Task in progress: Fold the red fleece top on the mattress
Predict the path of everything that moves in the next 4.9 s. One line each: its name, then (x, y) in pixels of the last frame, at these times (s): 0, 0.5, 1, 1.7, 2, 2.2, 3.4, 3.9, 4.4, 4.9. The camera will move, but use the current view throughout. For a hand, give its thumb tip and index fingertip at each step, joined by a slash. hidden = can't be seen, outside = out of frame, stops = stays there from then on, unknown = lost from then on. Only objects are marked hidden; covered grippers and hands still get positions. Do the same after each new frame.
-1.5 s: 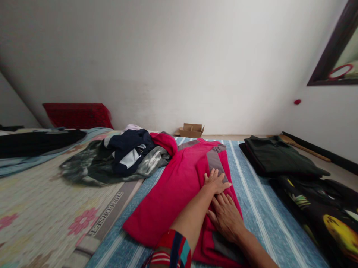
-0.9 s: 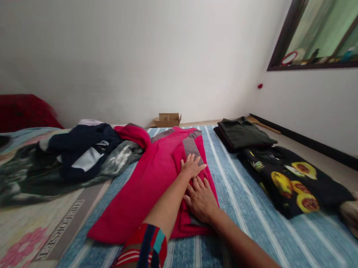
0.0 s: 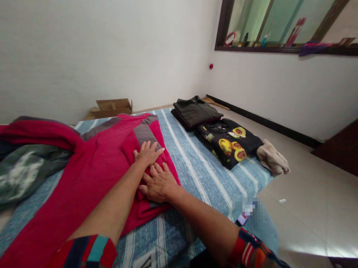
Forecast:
right hand: (136, 188)/(140, 172) (137, 188)/(140, 173) (137, 188)/(140, 173) (136, 192)/(138, 178) stops

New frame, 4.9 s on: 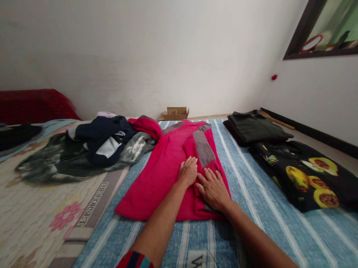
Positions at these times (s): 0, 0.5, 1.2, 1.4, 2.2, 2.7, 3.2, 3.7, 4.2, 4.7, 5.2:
left hand: (195, 166)/(197, 159) (197, 166)/(198, 160) (196, 173)/(202, 171) (196, 188)/(205, 183) (205, 189)/(207, 187) stops
right hand: (197, 184)/(197, 175) (207, 191)/(201, 192) (205, 190)/(202, 187) (206, 189)/(204, 186) (206, 187)/(206, 186) (209, 187)/(204, 188) (211, 187)/(207, 193) (210, 187)/(207, 189) (211, 187)/(208, 190) stops

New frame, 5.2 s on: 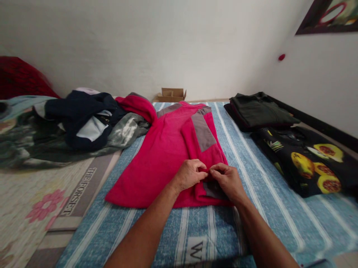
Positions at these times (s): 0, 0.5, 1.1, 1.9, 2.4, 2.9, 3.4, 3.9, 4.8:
left hand: (205, 175)/(207, 173) (205, 174)/(208, 174) (205, 174)/(208, 173) (201, 171)/(203, 172) (200, 170)/(201, 174) (199, 172)/(199, 175) (198, 178)/(196, 175) (198, 175)/(197, 172) (195, 177)/(198, 174)
right hand: (211, 172)/(209, 174) (211, 171)/(207, 174) (211, 171)/(207, 174) (211, 170)/(205, 172) (207, 167)/(205, 171) (208, 165)/(209, 171) (207, 171)/(205, 171) (210, 166)/(208, 169) (207, 169)/(206, 163)

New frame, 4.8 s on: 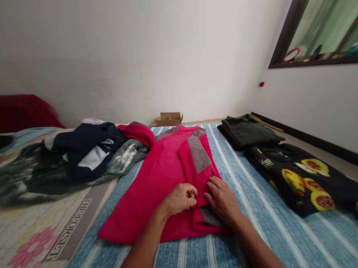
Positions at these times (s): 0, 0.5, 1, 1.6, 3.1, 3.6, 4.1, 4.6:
left hand: (194, 202)/(198, 199) (202, 188)/(204, 182) (209, 196)/(207, 181) (210, 199)/(205, 181) (206, 202)/(202, 181) (204, 204)/(201, 180) (199, 197)/(200, 181) (195, 192)/(195, 180)
right hand: (207, 192)/(205, 186) (209, 193)/(206, 186) (211, 185)/(203, 182) (201, 178)/(200, 173) (198, 179)/(196, 174) (198, 178)/(195, 175) (197, 180)/(195, 176) (191, 174)/(190, 172)

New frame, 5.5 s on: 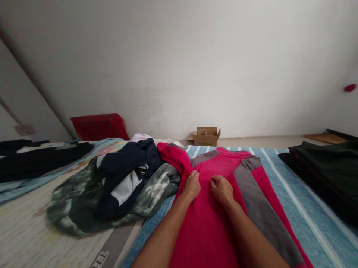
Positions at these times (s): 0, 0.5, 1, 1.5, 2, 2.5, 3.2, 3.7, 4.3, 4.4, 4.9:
red fleece top with grey panels: (218, 214) (218, 214) (218, 214) (218, 214) (218, 214) (218, 214) (218, 214) (218, 214) (220, 227) (220, 228) (237, 225)
left hand: (196, 180)/(202, 176) (198, 175)/(200, 172) (198, 169)/(202, 168) (202, 168)/(205, 164) (210, 171)/(206, 164) (211, 170)/(205, 163) (206, 176)/(205, 167) (181, 200)/(179, 198) (181, 218)/(173, 218) (188, 217)/(179, 214) (223, 227)/(220, 224)
right hand: (213, 181)/(210, 183) (212, 181)/(210, 184) (213, 180)/(210, 184) (213, 180)/(210, 183) (212, 180)/(209, 184) (214, 181)/(211, 183) (213, 179)/(211, 182) (214, 182)/(211, 186) (212, 186)/(211, 186) (213, 187)/(210, 186) (212, 176)/(211, 176)

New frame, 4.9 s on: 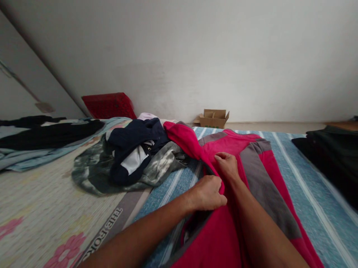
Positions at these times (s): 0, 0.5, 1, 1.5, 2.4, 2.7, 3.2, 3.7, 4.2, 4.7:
red fleece top with grey panels: (235, 199) (236, 198) (238, 188) (237, 185) (239, 184) (237, 185) (239, 183) stops
left hand: (222, 200)/(219, 198) (229, 207)/(224, 205) (190, 144)/(196, 151) unknown
right hand: (215, 156)/(213, 156) (203, 169)/(206, 152) (210, 167)/(206, 166) (210, 166)/(207, 166) (205, 165)/(213, 168) (226, 147)/(226, 150) (239, 148)/(243, 146) (254, 158)/(257, 163) (254, 173)/(262, 175) (212, 133)/(218, 134)

